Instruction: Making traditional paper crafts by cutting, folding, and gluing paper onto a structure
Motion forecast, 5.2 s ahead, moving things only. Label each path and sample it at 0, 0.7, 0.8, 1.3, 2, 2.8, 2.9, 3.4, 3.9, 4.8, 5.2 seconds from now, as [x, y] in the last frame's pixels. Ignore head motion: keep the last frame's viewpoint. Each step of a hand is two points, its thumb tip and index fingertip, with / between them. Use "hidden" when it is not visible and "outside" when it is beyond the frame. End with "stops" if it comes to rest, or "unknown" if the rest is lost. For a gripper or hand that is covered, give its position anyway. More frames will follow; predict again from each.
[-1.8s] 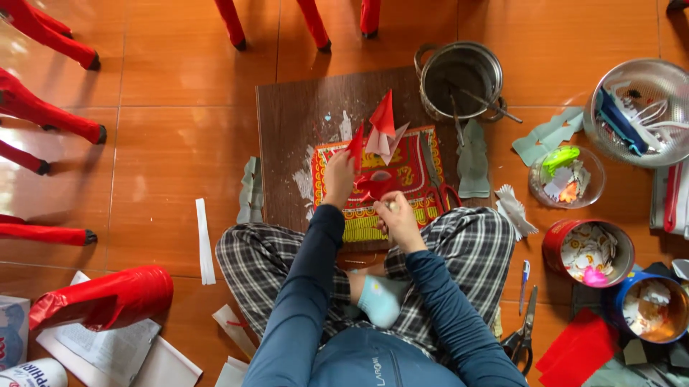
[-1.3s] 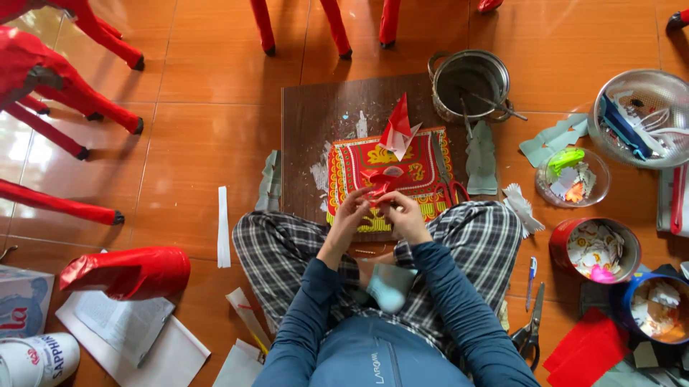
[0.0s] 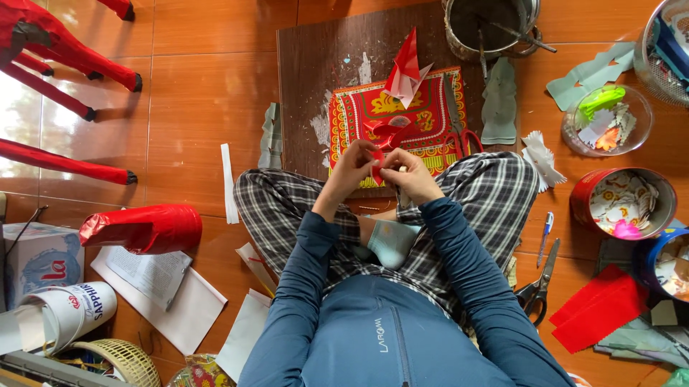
small cream stapler: [403, 172] [405, 170] [403, 169] [386, 159] [391, 172] [416, 162] [420, 161] [435, 155] [430, 161] [399, 169] [411, 187]
folded red paper cone: [377, 167] [383, 160] [383, 159] [379, 146] [388, 158] [400, 161] [397, 147] [396, 132] hidden hidden hidden
folded red paper cone: [398, 80] [398, 80] [398, 80] [398, 80] [398, 80] [398, 80] [398, 80] [398, 80] [414, 92] [390, 156] [392, 151]
left hand: [380, 162]/[377, 148] [376, 167]/[378, 169] [374, 166]/[376, 168] [364, 161]/[363, 160] [366, 165]/[368, 161] [376, 175]/[382, 161] [378, 171]/[380, 161] [392, 132]/[389, 122] [402, 98]/[395, 100] [383, 158]/[389, 151] [383, 163]/[380, 157]
right hand: [378, 174]/[382, 168] [380, 167]/[388, 148] [384, 161]/[390, 142] [384, 162]/[387, 151] [372, 179]/[377, 169] [382, 170]/[389, 171] [390, 160]/[395, 159] [449, 138]/[444, 134] [446, 142]/[437, 135] [392, 161]/[389, 156] [407, 153]/[407, 149]

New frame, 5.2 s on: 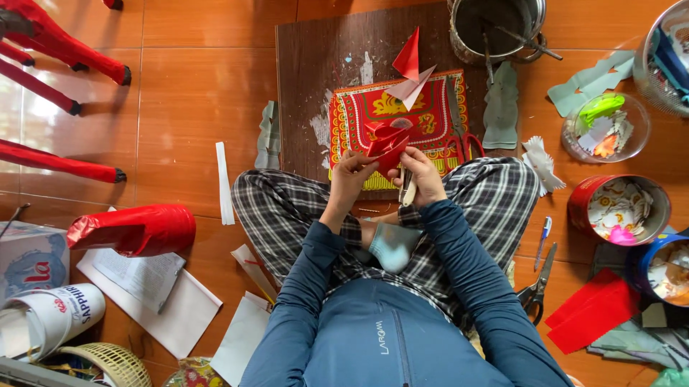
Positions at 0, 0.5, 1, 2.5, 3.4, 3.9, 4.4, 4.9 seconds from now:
small cream stapler: [408, 188] [407, 192] [402, 198] [391, 164] [419, 159] [434, 156] [428, 157] [426, 164]
folded red paper cone: [389, 154] [387, 167] [375, 170] [378, 148] [383, 145] hidden hidden hidden
folded red paper cone: [408, 57] [408, 57] [408, 57] [408, 57] [408, 57] [408, 57] [418, 71] [403, 96]
left hand: [380, 165]/[377, 158] [375, 162]/[378, 161] [380, 169]/[377, 159] [365, 162]/[364, 161] [370, 167]/[373, 159] [399, 107]/[392, 89] [403, 73]/[399, 79] [386, 100]/[386, 102]
right hand: [404, 153]/[404, 150] [394, 161]/[395, 157] [378, 179]/[380, 172] [384, 168]/[388, 154] [397, 156]/[400, 153] [453, 139]/[438, 134] [447, 137]/[431, 136] [436, 136]/[431, 138]

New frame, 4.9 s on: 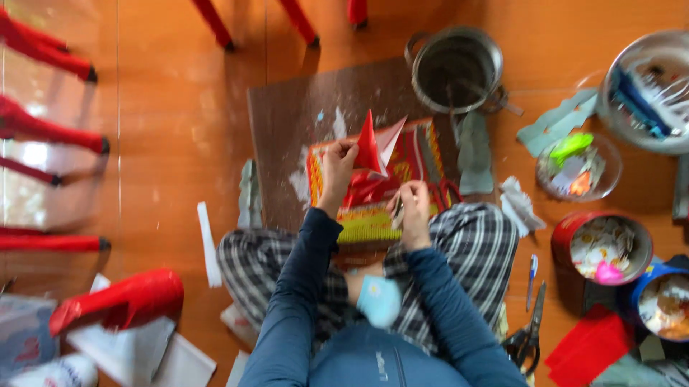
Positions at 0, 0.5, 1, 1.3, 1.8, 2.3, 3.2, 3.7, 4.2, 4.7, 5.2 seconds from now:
small cream stapler: [398, 212] [383, 235] [389, 236] [385, 247] [385, 234] [384, 219] [365, 216] [384, 212] [403, 208] [422, 205] [417, 203]
folded red paper cone: [368, 147] [357, 222] [358, 219] [362, 237] [348, 230] [366, 210] [351, 210] [379, 216] [368, 205] [354, 186] hidden
left hand: [356, 147]/[356, 148] [351, 219]/[353, 203] [351, 213]/[352, 209] [359, 217]/[361, 215] [357, 224]/[356, 199] [360, 222]/[356, 206] [344, 217]/[341, 214] [357, 227]/[362, 213] [355, 219]/[357, 207] [368, 203]/[358, 184] [393, 149]/[378, 136]
right hand: [405, 184]/[401, 185] [365, 212]/[366, 206] [389, 202]/[388, 198] [374, 215]/[374, 213] [354, 234]/[355, 228] [362, 218]/[368, 209] [361, 220]/[364, 203] [363, 220]/[367, 218] [375, 207]/[382, 198] [436, 188]/[425, 189] [433, 189]/[422, 182]

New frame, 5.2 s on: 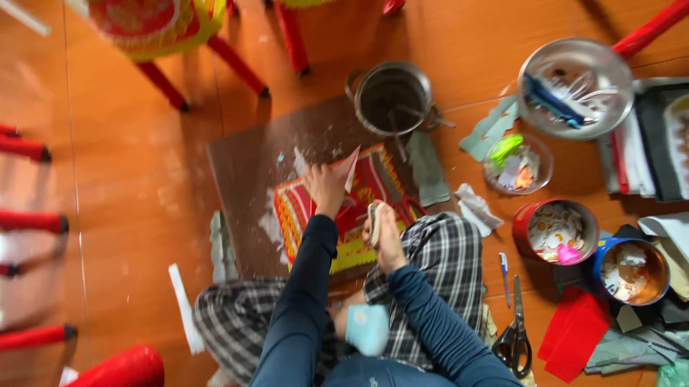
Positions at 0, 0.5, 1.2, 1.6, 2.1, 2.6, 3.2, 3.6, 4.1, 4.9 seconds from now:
small cream stapler: [374, 223] hidden hidden [357, 269] [357, 273] [357, 281] [352, 252] [353, 252] [333, 248] [348, 248]
red paper cone with pale backing: [344, 170] [335, 211] [320, 238] [324, 237] [331, 243] [328, 256] [324, 237] [319, 227] [323, 232] [338, 240]
left hand: [345, 179]/[329, 169] [338, 221]/[333, 223] [311, 248]/[316, 234] [315, 244]/[313, 242] [320, 237]/[325, 242] [327, 250]/[324, 239] [328, 246]/[327, 244] [310, 239]/[313, 241] [314, 248]/[315, 246] [333, 258]/[335, 245]
right hand: [385, 207]/[375, 203] [341, 220]/[348, 209] [324, 245]/[322, 240] [335, 233]/[337, 226] [341, 233]/[339, 232] [326, 256]/[329, 250] [327, 243]/[330, 229] [360, 213]/[347, 209] [330, 245]/[332, 236] [336, 252]/[343, 244]

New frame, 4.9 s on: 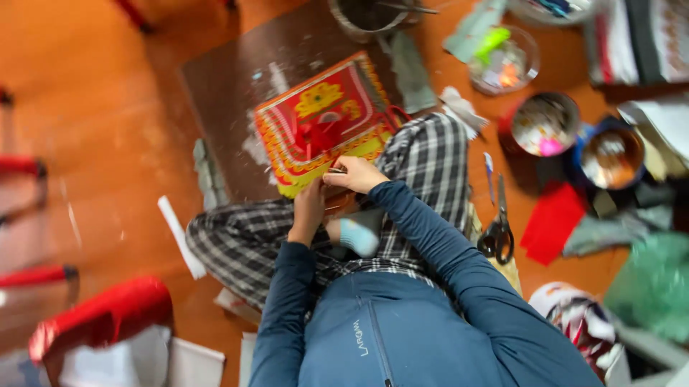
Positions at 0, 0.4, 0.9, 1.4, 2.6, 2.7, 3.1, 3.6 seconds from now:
small cream stapler: [337, 171] [489, 128] [502, 191] stops
red paper cone with pale backing: [327, 169] [334, 173] [298, 155] [309, 152] [293, 153] [300, 157] [300, 158] [262, 197]
bunch of folded red paper pieces: [320, 134] [320, 134] [320, 134] [325, 149] [390, 118] [443, 132] [529, 189] [529, 189]
left hand: [325, 190]/[325, 177] [333, 186]/[326, 179] [302, 174]/[297, 167] [315, 163]/[311, 159] [305, 163]/[300, 149] [306, 164]/[303, 152] [306, 170]/[307, 152] [257, 192]/[263, 189]
right hand: [326, 180]/[333, 173] [472, 132]/[489, 121] [447, 124]/[448, 114] [324, 158]/[335, 136] [376, 128]/[374, 116] [437, 125]/[434, 111] [445, 163]/[449, 143] [351, 161]/[351, 159]

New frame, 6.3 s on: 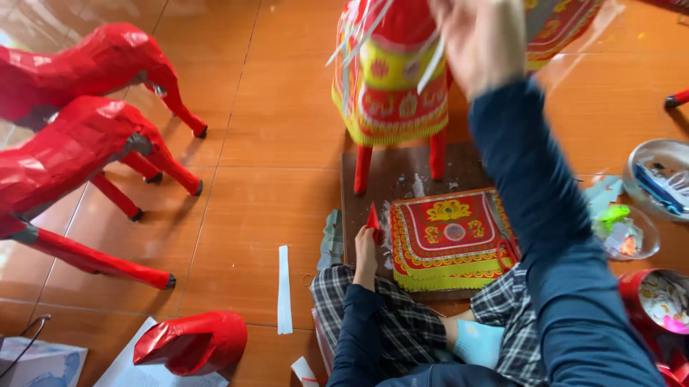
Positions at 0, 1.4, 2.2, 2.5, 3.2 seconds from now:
red paper cone with pale backing: [372, 220] [373, 237] [377, 238] [379, 239] [382, 245]
left hand: [371, 227]/[377, 224] [375, 244]/[378, 246] [379, 245]/[379, 249] [375, 245]/[378, 248] [383, 249]/[382, 253]

